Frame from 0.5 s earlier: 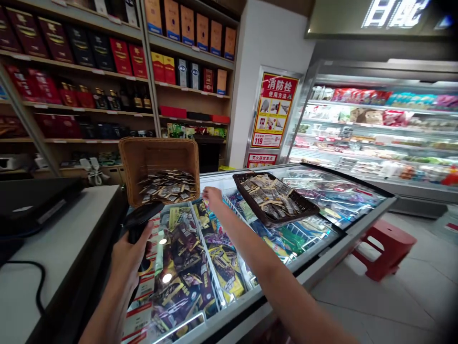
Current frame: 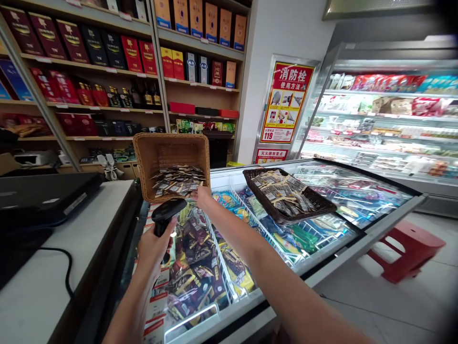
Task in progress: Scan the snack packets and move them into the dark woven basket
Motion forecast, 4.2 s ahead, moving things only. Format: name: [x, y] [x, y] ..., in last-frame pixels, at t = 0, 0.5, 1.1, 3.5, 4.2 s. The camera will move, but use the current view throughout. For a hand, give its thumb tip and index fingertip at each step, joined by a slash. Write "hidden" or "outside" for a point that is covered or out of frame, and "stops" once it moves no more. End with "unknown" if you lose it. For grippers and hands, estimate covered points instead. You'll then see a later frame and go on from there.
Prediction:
black handheld barcode scanner: [167, 212] [182, 212] [200, 219] [172, 211] [203, 218]
small snack packet: hidden hidden hidden [215, 202] [231, 200]
left hand: [180, 219]/[171, 230] [193, 224]/[180, 233] [208, 234]/[192, 242] [186, 219]/[175, 229] [211, 231]/[196, 240]

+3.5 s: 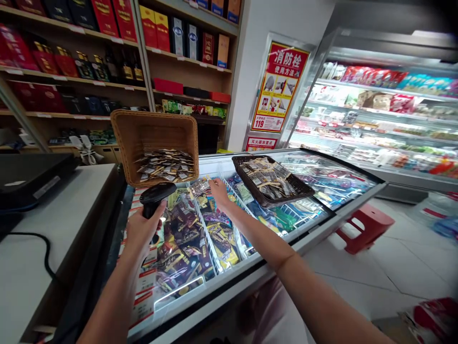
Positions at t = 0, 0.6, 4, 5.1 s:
black handheld barcode scanner: [156, 195] [188, 201] [150, 188] [173, 198]
small snack packet: [201, 187] [218, 186] hidden hidden
small snack packet: hidden hidden [197, 184] [210, 185]
left hand: [171, 203]/[160, 213] [196, 214]/[181, 223] [164, 195]/[151, 205] [184, 210]/[170, 221]
right hand: [207, 181]/[209, 184] [227, 181]/[226, 185] [197, 193]/[205, 184] [214, 177]/[218, 182]

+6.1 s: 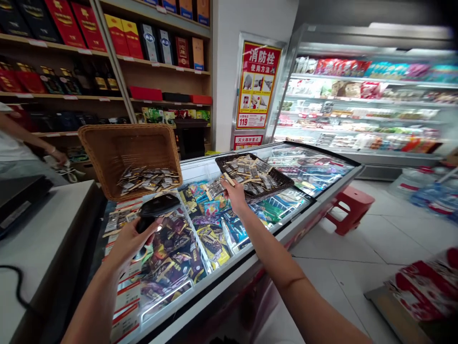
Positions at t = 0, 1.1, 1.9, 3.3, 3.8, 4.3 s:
black handheld barcode scanner: [157, 207] [199, 201] [143, 208] [152, 197] [151, 203] [150, 210]
small snack packet: [217, 187] [266, 173] hidden hidden hidden hidden
left hand: [166, 223]/[152, 233] [207, 214]/[194, 221] [156, 221]/[143, 231] [166, 206]/[152, 216] unknown
right hand: [220, 179]/[224, 183] [265, 177]/[268, 171] [182, 188]/[191, 193] [220, 184]/[222, 182] unknown

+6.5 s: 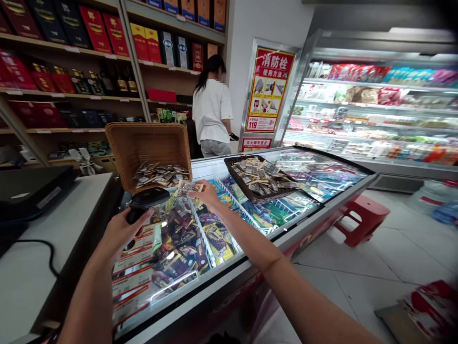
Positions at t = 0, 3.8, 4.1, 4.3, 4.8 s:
black handheld barcode scanner: [147, 201] [181, 194] [182, 200] [178, 201] [177, 201]
left hand: [159, 211]/[143, 222] [189, 205]/[178, 214] [188, 211]/[178, 220] [185, 210]/[175, 221] [184, 211]/[174, 221]
right hand: [185, 192]/[195, 185] [217, 181]/[219, 185] [215, 185]/[218, 187] [209, 186]/[213, 183] [202, 199]/[209, 192]

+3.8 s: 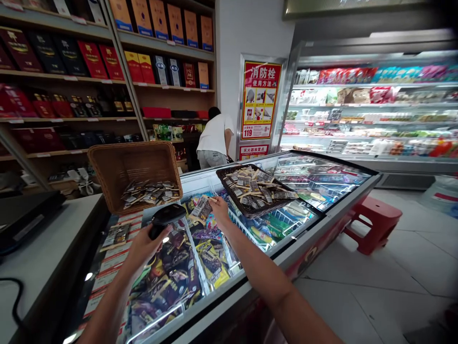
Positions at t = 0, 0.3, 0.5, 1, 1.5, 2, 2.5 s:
black handheld barcode scanner: [166, 216] [167, 222] [164, 224] [162, 224] [166, 225] [169, 226] [171, 225]
left hand: [173, 228]/[163, 238] [172, 235]/[163, 245] [170, 234]/[161, 246] [168, 235]/[159, 246] [169, 237]/[162, 246] [173, 237]/[164, 247] [175, 239]/[164, 249]
right hand: [207, 197]/[210, 201] [206, 201]/[209, 203] [199, 203]/[203, 200] [190, 219]/[199, 209] [199, 202]/[205, 202] [203, 198]/[206, 203] [204, 195]/[208, 201]

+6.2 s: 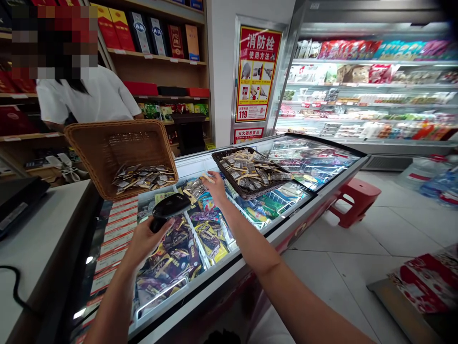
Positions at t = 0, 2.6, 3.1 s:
black handheld barcode scanner: [170, 207] hidden [152, 204]
small snack packet: hidden [158, 189] [197, 196]
right hand: [200, 178]/[207, 173] [166, 188]/[163, 186] [200, 183]/[205, 184]

